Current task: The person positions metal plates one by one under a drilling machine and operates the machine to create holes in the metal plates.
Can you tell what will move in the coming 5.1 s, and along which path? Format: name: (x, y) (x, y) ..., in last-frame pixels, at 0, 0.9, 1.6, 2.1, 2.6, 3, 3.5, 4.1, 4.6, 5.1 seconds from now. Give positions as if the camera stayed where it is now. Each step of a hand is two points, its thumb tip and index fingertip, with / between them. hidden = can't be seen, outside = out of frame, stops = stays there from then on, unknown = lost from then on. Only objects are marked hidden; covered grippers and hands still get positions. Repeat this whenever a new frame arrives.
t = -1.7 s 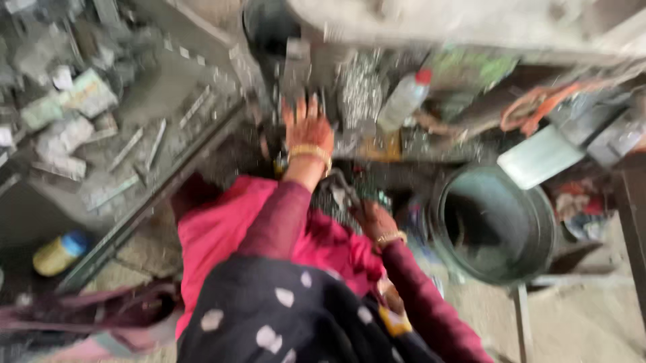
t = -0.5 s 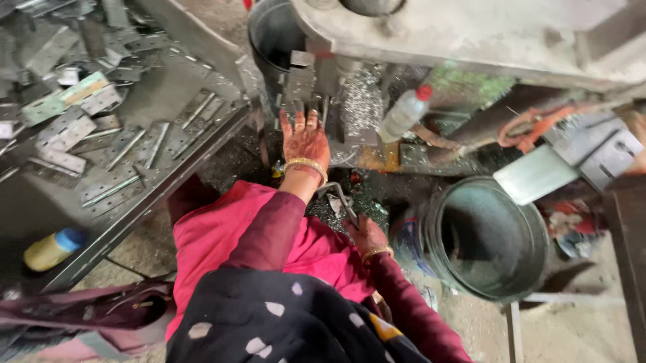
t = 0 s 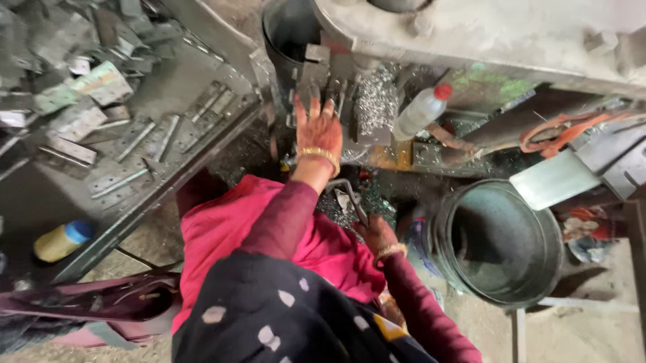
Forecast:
bent metal machine lever: (356, 205) (356, 210) (355, 184) (353, 178) (358, 180) (359, 201) (355, 206) (352, 196) (354, 207) (360, 201)
steel hinge plate: (335, 99) (331, 85) (336, 89) (336, 89) (336, 89) hidden hidden hidden hidden hidden
steel hinge plate: (203, 132) (203, 132) (203, 108) (210, 97) (336, 133) (339, 112) (336, 114) (331, 89) (332, 82) (333, 145)
left hand: (328, 128)/(328, 118) (336, 118)/(333, 102) (216, 136)/(202, 111) (226, 125)/(216, 102) (334, 159)/(333, 145) (334, 138)/(332, 126) (328, 137)/(328, 126) (327, 115)/(325, 110) (333, 107)/(331, 99) (331, 173)/(333, 158)
right hand: (353, 225)/(364, 224) (354, 227)/(368, 224) (367, 179)/(377, 172) (365, 173)/(376, 171) (364, 182)/(380, 173) (355, 222)/(365, 223) (355, 222)/(365, 223) (358, 217)/(368, 219) (353, 223)/(363, 221) (374, 190)/(389, 172)

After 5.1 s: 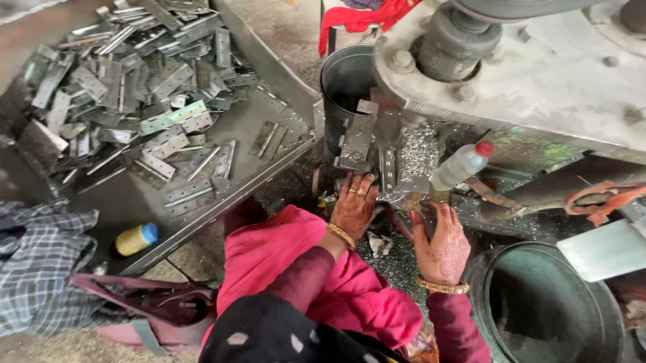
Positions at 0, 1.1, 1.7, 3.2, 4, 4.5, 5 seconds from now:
bent metal machine lever: (401, 224) (402, 211) (384, 239) (382, 239) (394, 223) stops
steel hinge plate: (387, 168) (378, 157) (381, 145) (382, 126) stops
steel hinge plate: (268, 140) (268, 140) (268, 140) (268, 140) (271, 133) (245, 132) (235, 122)
left hand: (371, 197)/(374, 184) (371, 186)/(370, 174) (373, 160)/(369, 145) (370, 153)/(370, 135) (271, 146)/(264, 127) (264, 139)/(252, 124) (263, 131)/(250, 116)
right hand: (415, 215)/(431, 200) (415, 207)/(428, 199) (380, 253)/(393, 253) (382, 261)/(392, 258) (409, 218)/(427, 204) (412, 219)/(429, 204) (415, 217)/(431, 206)

